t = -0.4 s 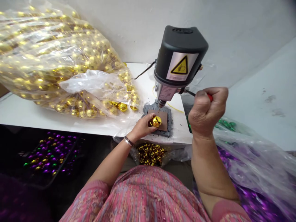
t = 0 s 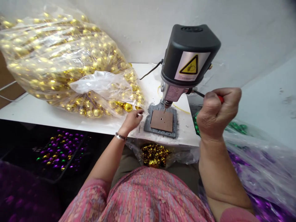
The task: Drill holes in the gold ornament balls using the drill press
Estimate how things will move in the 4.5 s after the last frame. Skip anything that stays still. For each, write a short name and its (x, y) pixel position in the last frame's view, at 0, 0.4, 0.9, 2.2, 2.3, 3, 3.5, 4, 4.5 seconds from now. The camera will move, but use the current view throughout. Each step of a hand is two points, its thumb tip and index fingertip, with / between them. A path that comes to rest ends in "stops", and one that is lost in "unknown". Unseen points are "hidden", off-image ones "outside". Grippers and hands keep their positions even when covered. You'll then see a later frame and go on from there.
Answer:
gold ornament ball: (139, 108) (141, 108) (150, 118) (163, 115) (163, 115) (164, 115) (164, 115) (164, 117) (165, 148)
drill press lever with red knob: (218, 99) (221, 96) hidden (221, 96) (224, 88) (219, 98) (208, 110) (226, 74) hidden
left hand: (143, 118)/(147, 114) (143, 112)/(141, 110) (152, 123)/(150, 111) (163, 121)/(164, 109) (163, 120)/(164, 109) (164, 121)/(164, 110) (164, 121)/(164, 110) (164, 123)/(165, 111) (137, 117)/(142, 111)

